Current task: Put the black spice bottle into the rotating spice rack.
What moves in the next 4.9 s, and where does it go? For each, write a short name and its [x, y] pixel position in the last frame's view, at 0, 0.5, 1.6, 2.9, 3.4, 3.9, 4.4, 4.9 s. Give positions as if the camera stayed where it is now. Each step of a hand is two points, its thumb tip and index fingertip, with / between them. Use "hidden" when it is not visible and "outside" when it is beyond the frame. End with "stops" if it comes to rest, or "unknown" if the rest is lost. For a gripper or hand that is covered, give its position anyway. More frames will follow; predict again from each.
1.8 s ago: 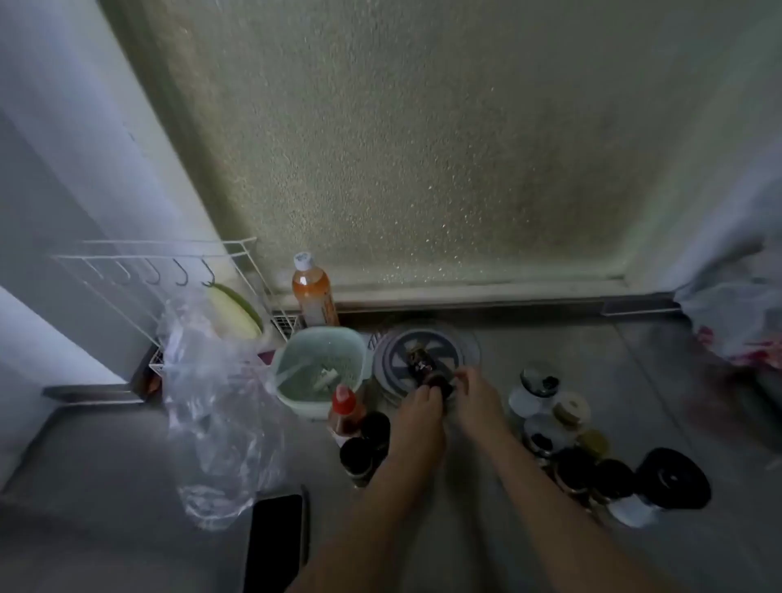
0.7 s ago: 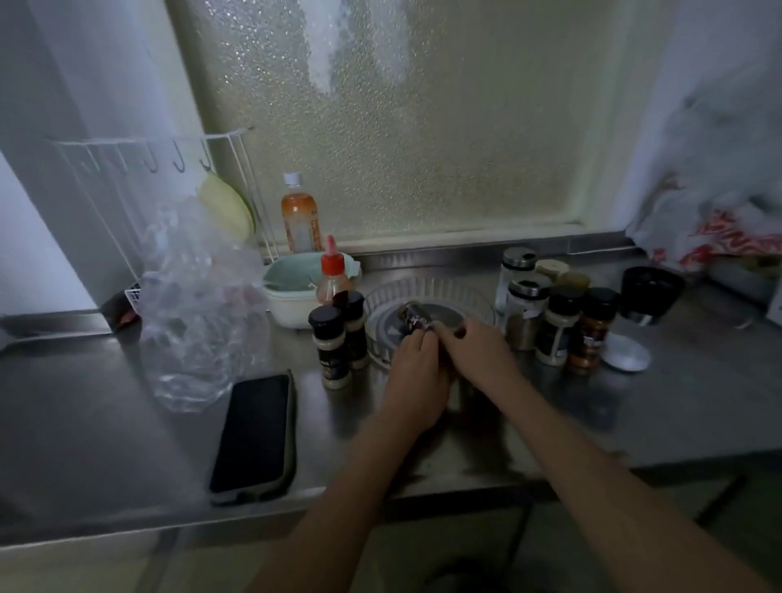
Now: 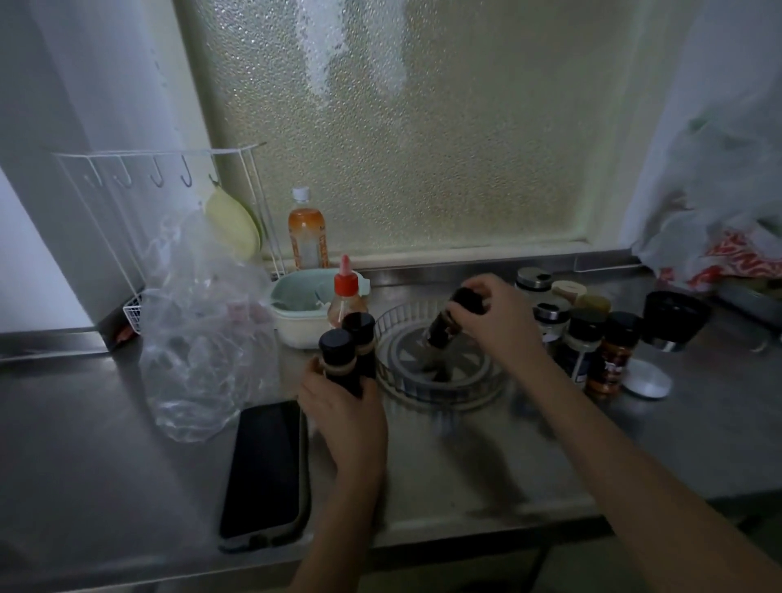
black-capped spice bottle with dark label: [452, 319] [430, 315] [434, 290] stops
black-capped bottle of pale spice: [341, 364] [342, 365] [371, 363] [429, 326] stops
black-capped bottle of pale spice: [362, 340] [362, 340] [362, 340] [362, 340] [361, 350] [361, 349] [368, 341] [441, 363]
black-capped bottle of pale spice: [579, 347] [579, 347] [581, 323] [463, 296] stops
steel-lidded glass shaker of brown spice: [550, 320] [550, 320] [550, 320] [550, 320] [542, 327] [557, 318] [493, 337] [493, 334]
left hand: [363, 382]/[323, 363] [359, 376]/[331, 368] [391, 370]/[366, 359] [400, 384]/[389, 359] [376, 378]/[354, 371] [374, 368]/[357, 364] [383, 358]/[362, 351] [443, 391]/[423, 356]
right hand: [448, 305]/[463, 290] [429, 307]/[433, 270] [561, 310]/[582, 285] [416, 327]/[430, 290] [537, 311]/[566, 273] [535, 315]/[569, 288] [477, 331]/[494, 296] [414, 378]/[423, 340]

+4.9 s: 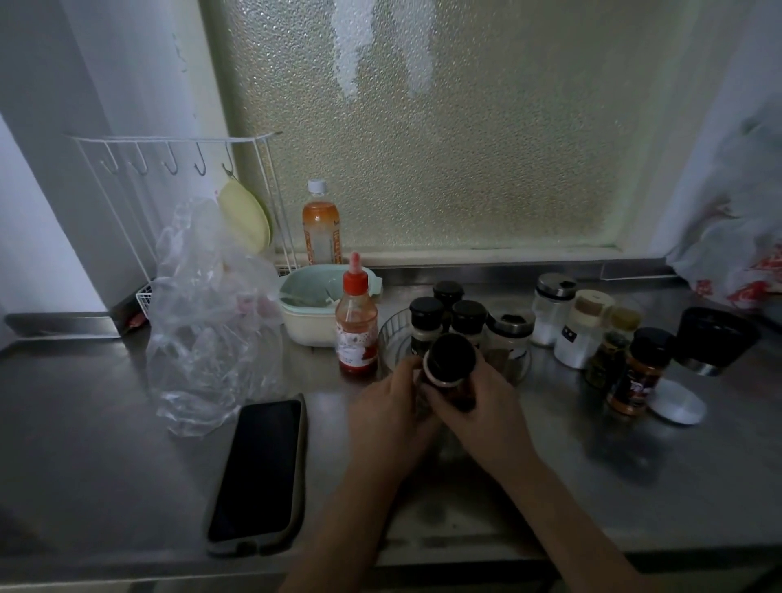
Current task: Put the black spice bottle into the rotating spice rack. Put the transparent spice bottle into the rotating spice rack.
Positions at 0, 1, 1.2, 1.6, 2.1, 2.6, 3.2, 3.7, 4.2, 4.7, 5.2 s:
clear round rotating spice rack: [455, 351] [454, 366] stops
black-capped bottle of pale spice: [448, 373] [467, 356] stops
red spice bottle with black cap: [639, 372] [648, 359] [640, 359] [555, 333] [494, 357] [508, 305] stops
small yellow-capped spice bottle: [612, 346] [612, 346] [612, 346] [612, 346] [612, 346] [618, 341] [530, 352] [504, 351] [517, 339] stops
beige-capped salt bottle: [583, 328] [583, 328] [583, 328] [583, 328] [583, 328] [583, 328] [583, 328] [583, 328] [584, 328] [589, 334] [506, 348]
left hand: [450, 402]/[430, 364] [445, 396]/[427, 390] [442, 393]/[424, 388] [435, 389]/[419, 392] [439, 391]/[424, 392] [446, 401]/[435, 393] [444, 408]/[440, 405] [449, 407]/[442, 404] [464, 412]/[447, 400] [452, 406]/[453, 396] [451, 402]/[449, 396]
right hand: [419, 388]/[432, 347] [624, 358]/[695, 360] [616, 363]/[661, 373] [516, 341]/[540, 326] [487, 361]/[518, 345] [598, 354]/[626, 345] [502, 363]/[520, 346] [487, 362]/[502, 350] [575, 323]/[624, 308] [553, 332]/[587, 318] [485, 355]/[513, 332]

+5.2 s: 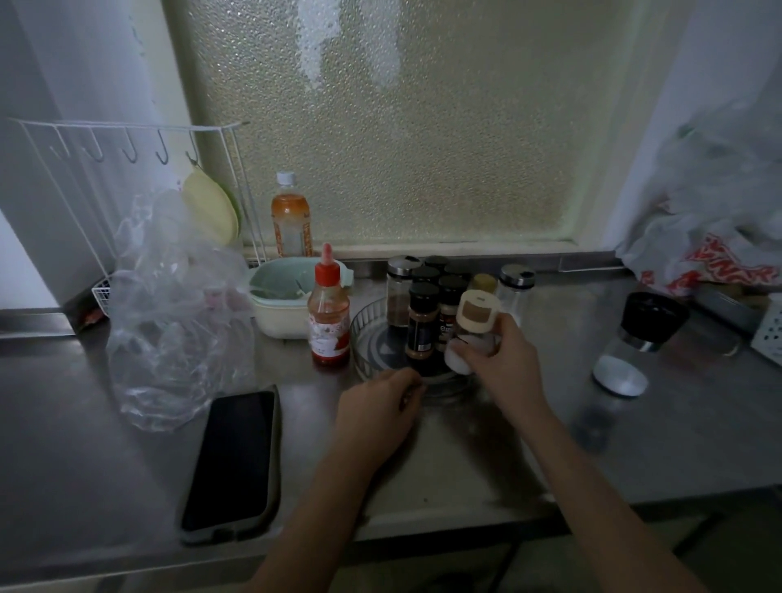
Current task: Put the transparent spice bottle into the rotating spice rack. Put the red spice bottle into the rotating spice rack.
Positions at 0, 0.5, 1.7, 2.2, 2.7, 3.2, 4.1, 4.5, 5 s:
clear round rotating spice rack: [423, 350] [423, 351] [424, 359] [425, 358] [428, 359] [429, 367] [431, 358] [425, 372] [421, 371]
beige-capped salt bottle: [472, 330] [437, 272] stops
glass salt grinder with black top: [639, 342] [644, 336] [466, 322] [467, 282] stops
steel-lidded glass shaker of white salt: [513, 291] [513, 291] [513, 291] [513, 295] [533, 298] [459, 322] [458, 337] [458, 337] [468, 330]
sauce squeeze bottle with red nozzle: [328, 312] [328, 312] [328, 312] [328, 312] [328, 312] [328, 312] [322, 316] [428, 277] [443, 334]
left hand: [422, 386]/[420, 381] [430, 394]/[409, 388] [429, 392]/[414, 385] [435, 401]/[433, 370] [426, 387]/[414, 383] [427, 387]/[416, 382] [394, 396]/[391, 395] [419, 383]/[403, 377] [422, 383]/[408, 382]
right hand: [453, 341]/[479, 319] [606, 326]/[680, 326] [445, 324]/[470, 310] [497, 293]/[528, 285] [517, 297]/[544, 298] [439, 328]/[468, 321] [311, 277]/[336, 265] [440, 217]/[459, 217] [432, 303]/[449, 286]

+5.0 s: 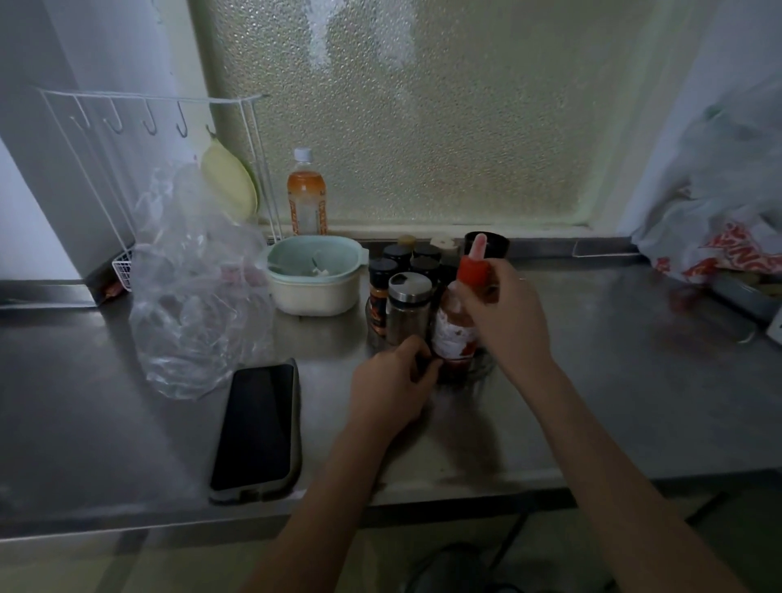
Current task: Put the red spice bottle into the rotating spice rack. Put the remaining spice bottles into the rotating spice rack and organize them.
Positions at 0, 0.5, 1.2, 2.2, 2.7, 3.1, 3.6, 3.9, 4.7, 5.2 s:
clear round rotating spice rack: [437, 348] [442, 348] [447, 344] [447, 344] [447, 344] [447, 344] [447, 344] [446, 341] [456, 340] [456, 340]
beige-capped salt bottle: [445, 247] [445, 247] [445, 247] [445, 247] [445, 247] [445, 247] [445, 247] [445, 247] [445, 247] [483, 316]
glass salt grinder with black top: [487, 247] [487, 247] [487, 247] [487, 247] [487, 247] [494, 297] [464, 312] [415, 237] stops
steel-lidded glass shaker of white salt: [486, 308] [495, 302] [484, 308] [423, 316] [437, 244] stops
sauce squeeze bottle with red nozzle: [461, 312] [464, 312] [458, 305] [384, 306] [388, 309] [386, 307] [381, 307] [382, 306] [392, 301] [428, 287]
left hand: [438, 360]/[425, 359] [437, 357]/[421, 353] [473, 325]/[432, 324] [405, 323]/[386, 324] [408, 328]/[385, 323] [405, 328]/[384, 322] [400, 326]/[382, 322] [400, 326]/[380, 323] [413, 329]/[387, 321] [442, 317]/[408, 290]
right hand: [451, 281]/[468, 265] [480, 307]/[502, 287] [470, 327]/[488, 302] [414, 336]/[431, 310] [499, 288]/[534, 268] [470, 307]/[489, 296] [438, 323]/[457, 311] [439, 351]/[455, 349] [460, 303]/[444, 292] [481, 283]/[480, 279]

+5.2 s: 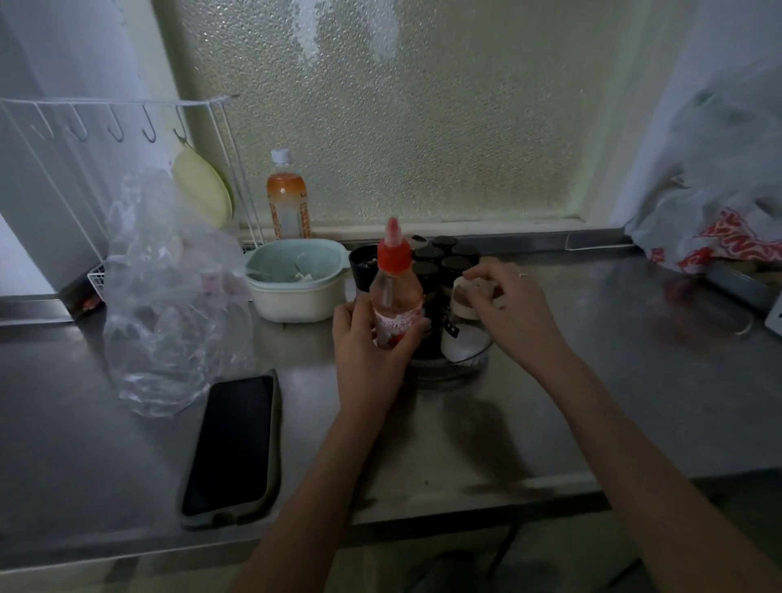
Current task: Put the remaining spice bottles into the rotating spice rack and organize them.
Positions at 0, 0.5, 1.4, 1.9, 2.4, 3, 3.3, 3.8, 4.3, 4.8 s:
black-capped bottle of pale spice: [464, 252] [464, 252] [464, 252] [481, 265] [478, 264] [411, 305] [411, 293] stops
red spice bottle with black cap: [445, 243] [445, 243] [445, 243] hidden hidden hidden [480, 266] [500, 220] [433, 315] [431, 322]
beige-capped salt bottle: [466, 320] [460, 324] [435, 329] [425, 323] [365, 313] [377, 320] [379, 320] [387, 319] [391, 323] [538, 274]
sauce squeeze bottle with red nozzle: [396, 297] [414, 296] [379, 299] [374, 286] stops
left hand: [424, 322]/[389, 294] [422, 332]/[386, 311] [391, 341]/[362, 316] [445, 344]/[400, 312] [395, 327]/[358, 300] [407, 337]/[374, 312] [409, 332]/[373, 308] [413, 335]/[381, 312] [416, 337]/[387, 311] [409, 335]/[405, 332]
right hand: [465, 284]/[464, 280] [466, 291]/[465, 283] [512, 279]/[505, 272] [458, 262]/[473, 250] [457, 243]/[476, 233] [396, 293]/[405, 272] [483, 266]/[495, 247] [505, 185]/[526, 161] [415, 312]/[416, 270] [532, 248]/[553, 218]

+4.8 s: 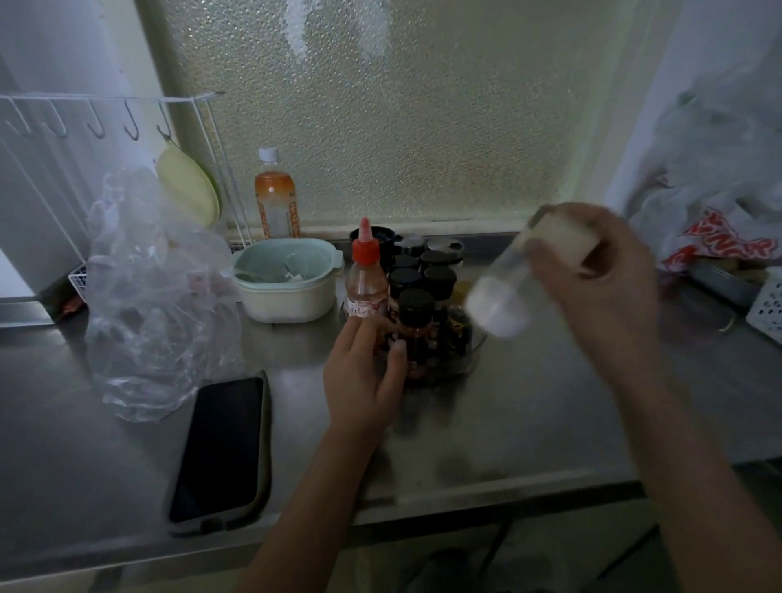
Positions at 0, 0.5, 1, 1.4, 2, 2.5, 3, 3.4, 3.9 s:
clear round rotating spice rack: [423, 352] [423, 352] [427, 352] [424, 354] [427, 354] [425, 346] [421, 322] [405, 277] [401, 267]
beige-capped salt bottle: [529, 274] [483, 262] [476, 274] stops
left hand: [400, 335]/[396, 332] [426, 352]/[392, 335] [425, 348]/[395, 326] [416, 344]/[399, 348] [426, 342]/[412, 352] [422, 342]/[409, 358] [432, 338]/[415, 345] [421, 297]/[406, 303] [417, 291]/[403, 297]
right hand: [523, 247]/[543, 217] [459, 264]/[482, 247] [487, 309]/[494, 307] [443, 340]/[461, 325] [452, 323]/[473, 316] [440, 359]/[454, 357] [444, 336]/[460, 339] [430, 294]/[442, 294] [426, 289]/[436, 288]

